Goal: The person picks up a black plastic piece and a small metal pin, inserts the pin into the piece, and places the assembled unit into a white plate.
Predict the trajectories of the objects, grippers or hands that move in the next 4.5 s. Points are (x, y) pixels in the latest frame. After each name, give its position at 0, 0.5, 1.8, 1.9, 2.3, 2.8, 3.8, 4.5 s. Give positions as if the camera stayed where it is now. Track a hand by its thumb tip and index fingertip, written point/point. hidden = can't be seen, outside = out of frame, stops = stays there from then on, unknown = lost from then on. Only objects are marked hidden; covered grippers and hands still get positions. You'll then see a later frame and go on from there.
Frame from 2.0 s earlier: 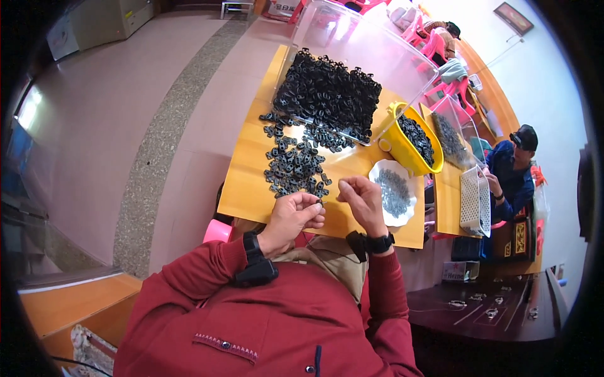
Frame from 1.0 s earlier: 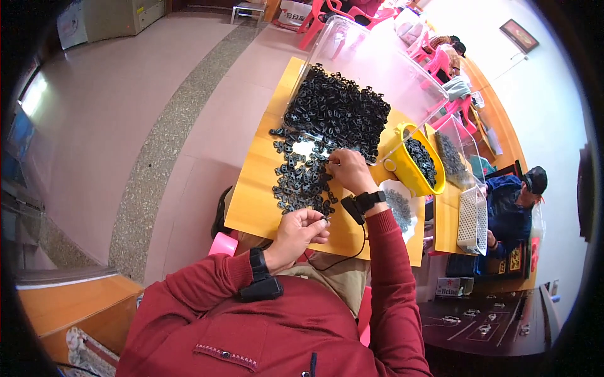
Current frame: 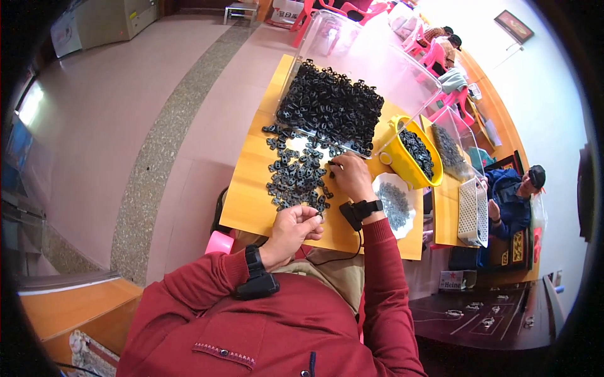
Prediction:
black plastic buckle piece: (332, 174) (336, 178) (336, 216) (336, 216) (336, 216) (334, 214) (328, 221) (333, 219)
right hand: (334, 166)/(336, 161) (340, 181)/(338, 179) (336, 224)/(335, 210) (337, 223)/(335, 210) (339, 219)/(334, 211) (336, 221)/(333, 208) (332, 225)/(328, 218) (335, 223)/(332, 211)

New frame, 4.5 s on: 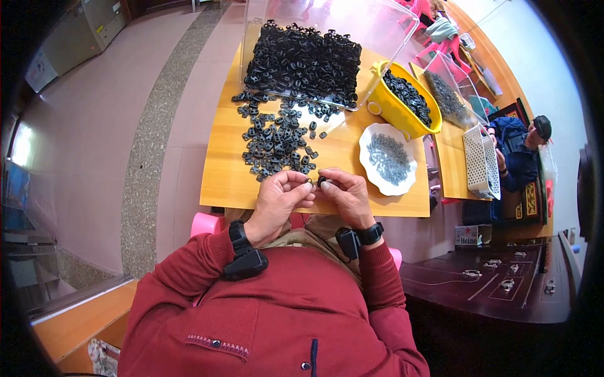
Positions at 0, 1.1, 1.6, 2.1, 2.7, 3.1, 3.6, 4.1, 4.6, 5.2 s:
small black plastic insert: (310, 181) (310, 184) (313, 184) (315, 186) (316, 187) (316, 186) (317, 186) (317, 190) (317, 191) (328, 186)
left hand: (309, 183)/(308, 180) (310, 187)/(309, 183) (312, 189)/(311, 184) (312, 189)/(315, 189) stops
right hand: (325, 184)/(320, 172) (325, 187)/(319, 176) (324, 189)/(318, 178) (325, 190)/(319, 180) (324, 191)/(318, 182) (323, 191)/(318, 181) (322, 193)/(317, 181) (323, 196)/(317, 187) (323, 197)/(318, 187) (333, 191)/(329, 180)

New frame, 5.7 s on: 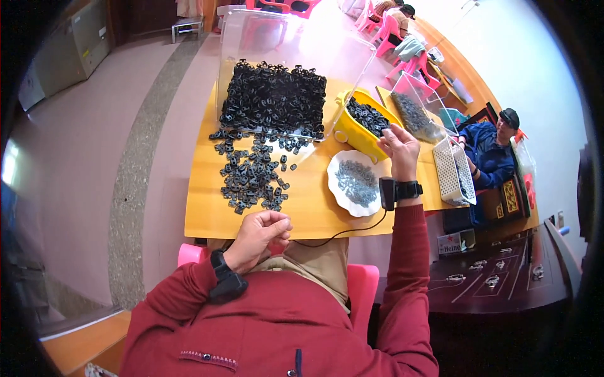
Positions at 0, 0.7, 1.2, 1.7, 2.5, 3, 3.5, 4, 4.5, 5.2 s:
small black plastic insert: (285, 186) (285, 186) (284, 184) (291, 188) (294, 211) (294, 216) stops
left hand: (285, 221)/(288, 221) outside outside (294, 260)/(290, 270) (288, 205)/(289, 211) (289, 211)/(288, 211) unknown
right hand: (384, 131)/(384, 126) (331, 197)/(330, 192) (290, 190)/(288, 181) (295, 194)/(297, 189) (316, 209)/(316, 202) (345, 187)/(344, 183) (345, 186)/(345, 184) (346, 187)/(346, 182) (347, 186)/(347, 186) (350, 184)/(350, 182)

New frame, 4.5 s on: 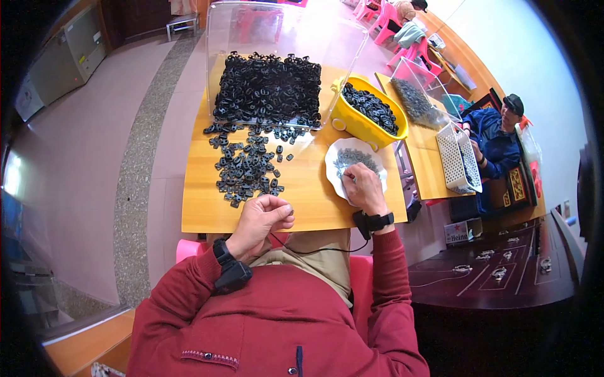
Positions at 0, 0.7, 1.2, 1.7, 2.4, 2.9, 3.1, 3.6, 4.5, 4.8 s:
small metal pin: hidden hidden hidden hidden (349, 171) (296, 203) (294, 202) stops
right hand: (348, 176)/(349, 176) (352, 174)/(352, 172) (358, 172)/(357, 168) (366, 177)/(368, 175) (349, 174)/(351, 171) (300, 202)/(301, 198) (298, 205)/(297, 203) (295, 206)/(295, 205) stops

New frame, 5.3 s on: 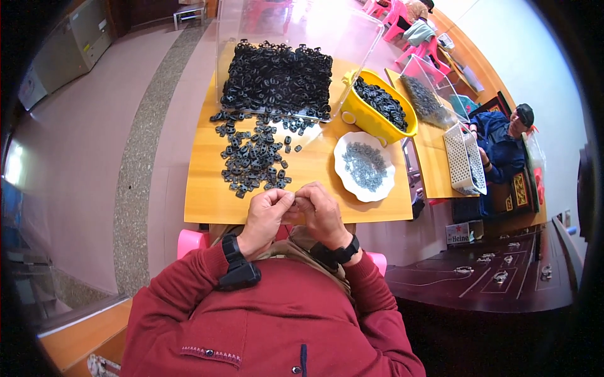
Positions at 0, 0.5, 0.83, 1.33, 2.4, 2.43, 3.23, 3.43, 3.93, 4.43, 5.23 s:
right hand: (301, 199)/(301, 196) (322, 187)/(323, 187) (358, 175)/(360, 176) (305, 200)/(306, 199) (307, 196)/(305, 199) (306, 196)/(305, 200) (306, 198)/(306, 202) (306, 198)/(306, 203) (307, 198)/(306, 203) (305, 199)/(305, 204) (306, 200)/(304, 199)

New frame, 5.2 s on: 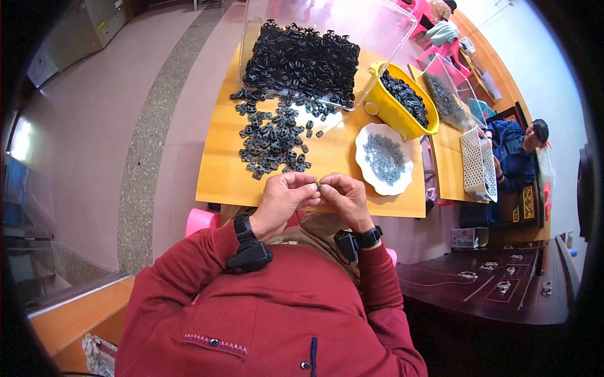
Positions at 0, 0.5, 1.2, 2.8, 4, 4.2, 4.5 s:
small black plastic insert: (317, 185) (317, 187) (294, 170) (300, 171) (301, 172) (304, 176) (306, 179)
small metal pin: (319, 185) (318, 187) hidden hidden (302, 172) (305, 176) (307, 179)
black plastic buckle piece: hidden hidden (303, 158) (308, 179) (313, 180) stops
left hand: (313, 185)/(314, 181) (312, 187)/(314, 183) (290, 174)/(292, 169) (294, 174)/(295, 169) (297, 175)/(299, 171) (299, 178)/(301, 174) (302, 180)/(303, 176)
right hand: (324, 187)/(321, 186) (323, 189)/(322, 188) (313, 163)/(307, 154) (313, 184)/(308, 176) (316, 187)/(312, 173) stops

